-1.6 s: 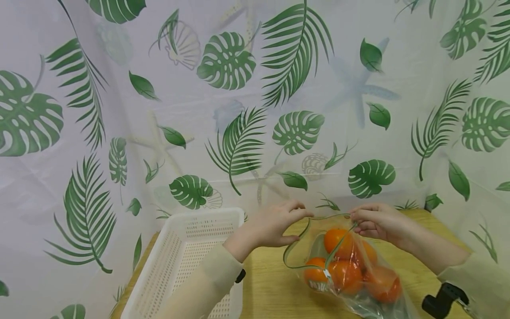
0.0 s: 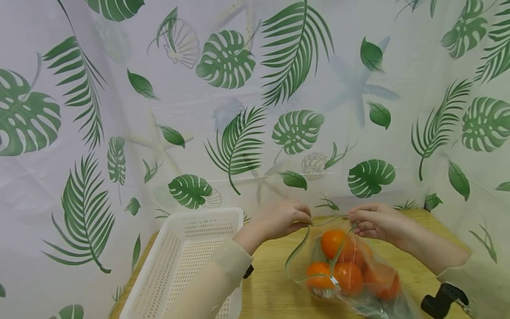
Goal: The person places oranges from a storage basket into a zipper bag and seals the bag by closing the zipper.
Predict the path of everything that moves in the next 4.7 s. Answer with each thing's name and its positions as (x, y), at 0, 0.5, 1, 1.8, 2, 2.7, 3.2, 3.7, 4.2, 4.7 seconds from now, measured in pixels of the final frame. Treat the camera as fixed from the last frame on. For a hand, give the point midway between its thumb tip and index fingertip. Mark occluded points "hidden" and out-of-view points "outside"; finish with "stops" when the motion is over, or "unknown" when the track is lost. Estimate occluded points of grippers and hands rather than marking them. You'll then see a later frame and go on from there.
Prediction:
clear zipper bag with green dinosaur print: (349, 268) (346, 267) (340, 265) (330, 254) (325, 250) (310, 238) (301, 236) (300, 233) (300, 230) (305, 242)
orange: (335, 245) (333, 248) (326, 249) (301, 252) (294, 254) (276, 254) (271, 252) (269, 251) (272, 255) (273, 267)
left hand: (314, 221) (310, 218) (306, 214) (297, 196) (294, 193) (277, 185) (266, 185) (261, 184) (253, 184) (248, 189)
right hand: (346, 212) (345, 211) (343, 208) (339, 206) (340, 211) (349, 219) (347, 226) (351, 222) (351, 198) (350, 186)

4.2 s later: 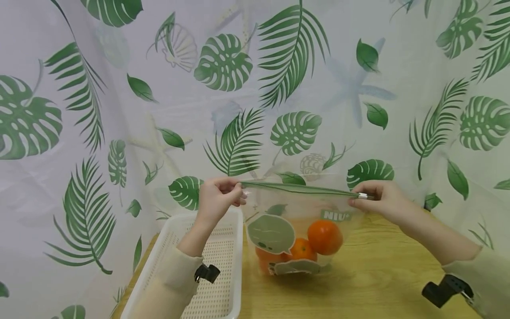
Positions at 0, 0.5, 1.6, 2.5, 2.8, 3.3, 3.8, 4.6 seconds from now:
clear zipper bag with green dinosaur print: (298, 230) (302, 241) (301, 242) stops
orange: (270, 255) (271, 266) stops
left hand: (251, 185) (246, 190) (251, 175) (309, 168) (326, 170) (341, 175) (341, 174) (336, 174)
right hand: (348, 197) (348, 186) (345, 185) (340, 186) (341, 184) (345, 183) (343, 182) (341, 185)

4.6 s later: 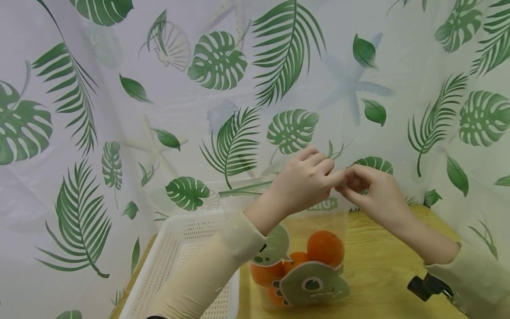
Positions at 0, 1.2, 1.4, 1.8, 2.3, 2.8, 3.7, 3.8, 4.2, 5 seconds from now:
left hand: (334, 174) (315, 172) (311, 173) (301, 175) (285, 177) (271, 178) (242, 182) (240, 182) (237, 184) (243, 196)
right hand: (338, 184) (342, 187) (343, 187) (343, 187) (343, 186) (344, 185) (347, 187) stops

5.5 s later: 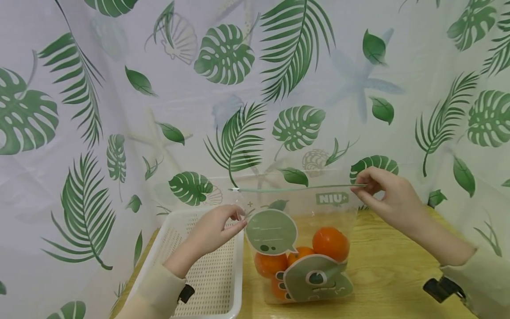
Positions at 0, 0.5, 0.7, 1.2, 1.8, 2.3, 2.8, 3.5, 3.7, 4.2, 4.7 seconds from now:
clear zipper bag with green dinosaur print: (300, 243) (300, 242) (300, 242) (299, 241) (300, 242) (303, 247) (306, 253) (306, 249) (306, 251) (307, 259) (308, 262)
orange: (270, 263) (270, 262) (271, 261) (270, 260) (272, 262) (273, 270) (276, 276) (276, 264) (277, 264) (279, 272) (280, 272)
left hand: (255, 215) (258, 221) (259, 222) (262, 225) (267, 226) (270, 228) (271, 233) (272, 229) (273, 233) (273, 233) (279, 229)
right hand: (354, 188) (351, 188) (349, 196) (340, 209) (340, 213) (344, 217) (344, 223) (342, 219) (342, 221) (341, 228) (341, 232)

